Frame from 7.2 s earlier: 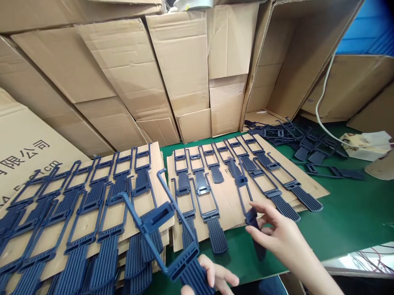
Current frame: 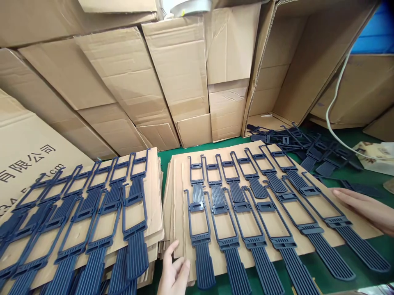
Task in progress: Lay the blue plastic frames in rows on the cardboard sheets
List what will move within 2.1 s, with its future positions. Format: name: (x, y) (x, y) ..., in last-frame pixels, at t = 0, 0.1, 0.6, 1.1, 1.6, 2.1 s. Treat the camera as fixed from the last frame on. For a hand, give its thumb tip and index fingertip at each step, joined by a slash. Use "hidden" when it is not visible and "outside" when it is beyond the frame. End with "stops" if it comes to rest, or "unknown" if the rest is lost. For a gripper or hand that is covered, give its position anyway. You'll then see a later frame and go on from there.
blue plastic frame: (254, 239) (254, 239) (257, 233) (261, 227) (248, 211) (155, 203)
blue plastic frame: (282, 239) (282, 240) (284, 234) (289, 228) (278, 211) (179, 199)
cardboard sheet: (271, 209) (271, 209) (274, 207) (279, 202) (262, 189) (151, 190)
left hand: (190, 252)/(179, 241) (190, 254)/(181, 244) (201, 246)/(194, 234) (203, 244)/(199, 228) (169, 244)/(172, 224) (3, 281)/(11, 262)
right hand: (330, 193)/(326, 191) (326, 191)/(321, 190) (330, 192)/(322, 186) (337, 185)/(328, 180) (332, 168)/(320, 158) (226, 159)/(221, 153)

